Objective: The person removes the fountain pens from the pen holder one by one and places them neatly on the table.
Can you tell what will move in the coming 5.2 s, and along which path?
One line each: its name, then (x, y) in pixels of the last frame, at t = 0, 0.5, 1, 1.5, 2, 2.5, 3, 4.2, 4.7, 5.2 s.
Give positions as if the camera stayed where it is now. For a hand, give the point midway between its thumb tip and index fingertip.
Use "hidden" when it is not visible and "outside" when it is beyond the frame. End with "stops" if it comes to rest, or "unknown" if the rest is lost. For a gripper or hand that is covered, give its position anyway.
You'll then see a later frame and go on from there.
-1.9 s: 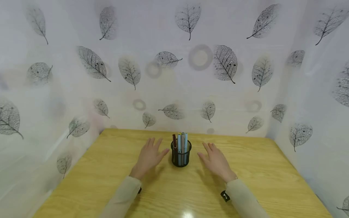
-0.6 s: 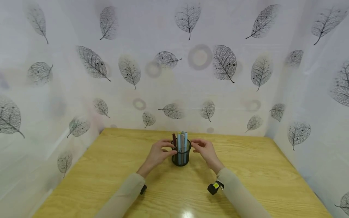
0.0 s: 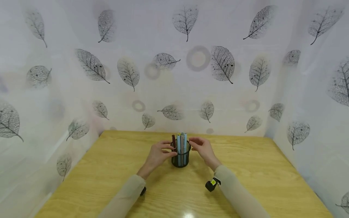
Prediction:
light blue fountain pen: (185, 150) (185, 150) (185, 150) (185, 150) (185, 149) (185, 149) (186, 147) (190, 139) (189, 137) (193, 134)
right hand: (189, 141) (187, 138) (186, 137) (185, 138) (185, 138) (184, 137) (185, 136) (192, 129) (190, 128) (194, 124)

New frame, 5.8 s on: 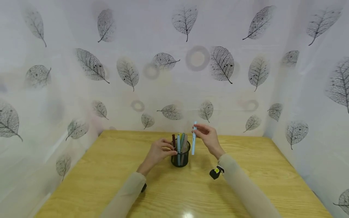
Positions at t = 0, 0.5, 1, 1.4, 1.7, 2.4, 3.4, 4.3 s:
light blue fountain pen: (194, 139) (196, 143) (196, 148) (197, 150) (199, 155) (201, 158) (199, 162) (198, 163)
right hand: (194, 128) (195, 133) (195, 138) (195, 141) (197, 145) (198, 149) (195, 152) (196, 153)

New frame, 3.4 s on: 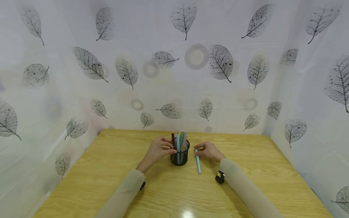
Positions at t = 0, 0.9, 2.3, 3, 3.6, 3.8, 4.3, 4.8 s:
right hand: (194, 151) (195, 152) (195, 147) (191, 140) (186, 136) stops

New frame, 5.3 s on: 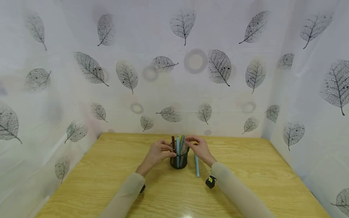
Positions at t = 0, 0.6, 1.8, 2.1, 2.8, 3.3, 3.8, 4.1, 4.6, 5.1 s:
pale pink fountain pen: (183, 150) (185, 147) (194, 140) (195, 143) (197, 154) (200, 156) (203, 160) (203, 162) stops
right hand: (185, 140) (187, 135) (197, 128) (197, 130) (195, 142) (197, 145) (200, 149) (201, 151) (200, 154) (200, 156)

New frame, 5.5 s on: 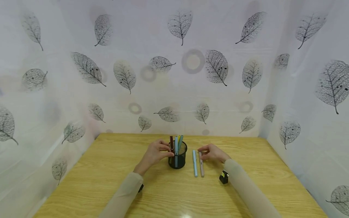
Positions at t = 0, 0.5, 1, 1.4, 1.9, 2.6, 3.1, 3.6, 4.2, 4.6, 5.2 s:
right hand: (199, 155) (199, 154) (200, 152) (198, 147) (192, 145) (187, 140) (185, 139) (182, 137) (182, 139) (184, 138) (184, 137)

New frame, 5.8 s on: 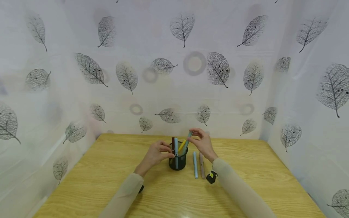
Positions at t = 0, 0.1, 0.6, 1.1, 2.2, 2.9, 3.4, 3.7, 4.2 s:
teal green fountain pen: (185, 145) (186, 144) (188, 142) (192, 140) (200, 150) (205, 162) (207, 164) stops
right hand: (188, 135) (189, 134) (192, 131) (195, 129) (200, 139) (202, 150) (205, 153) (206, 155) (204, 156)

